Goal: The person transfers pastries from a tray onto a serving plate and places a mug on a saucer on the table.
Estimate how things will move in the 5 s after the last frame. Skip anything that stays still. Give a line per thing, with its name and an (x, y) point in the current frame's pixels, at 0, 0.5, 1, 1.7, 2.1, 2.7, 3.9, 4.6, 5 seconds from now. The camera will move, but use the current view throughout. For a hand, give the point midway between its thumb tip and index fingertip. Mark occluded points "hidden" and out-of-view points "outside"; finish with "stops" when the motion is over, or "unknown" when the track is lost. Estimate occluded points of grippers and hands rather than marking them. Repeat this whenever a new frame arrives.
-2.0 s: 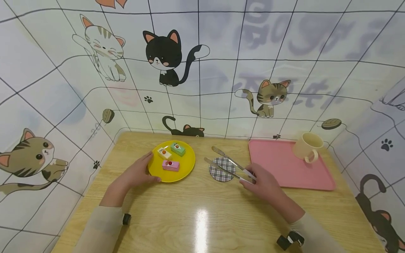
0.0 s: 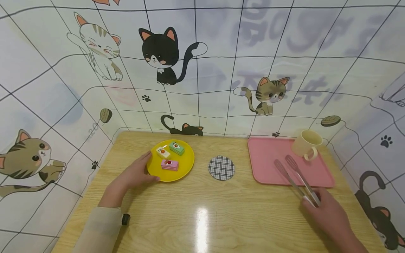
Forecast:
right hand: (310, 195) (313, 200) (312, 200) (318, 184) (320, 172) (322, 154) (316, 152) (323, 154) (321, 153)

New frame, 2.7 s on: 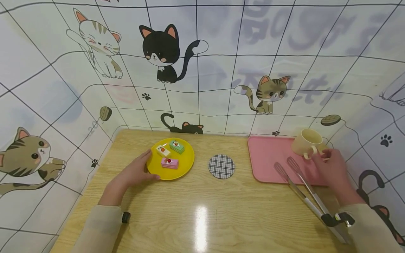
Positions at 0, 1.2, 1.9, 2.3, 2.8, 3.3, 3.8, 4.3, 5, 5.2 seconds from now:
cream mug: (307, 143) (307, 143) (310, 144) (307, 142) (295, 141) (284, 142) (273, 144) (263, 147) (248, 151) (244, 152)
right hand: (322, 153) (316, 152) (322, 153) (321, 152) (311, 151) (300, 152) (291, 154) (280, 157) (266, 160) (261, 161)

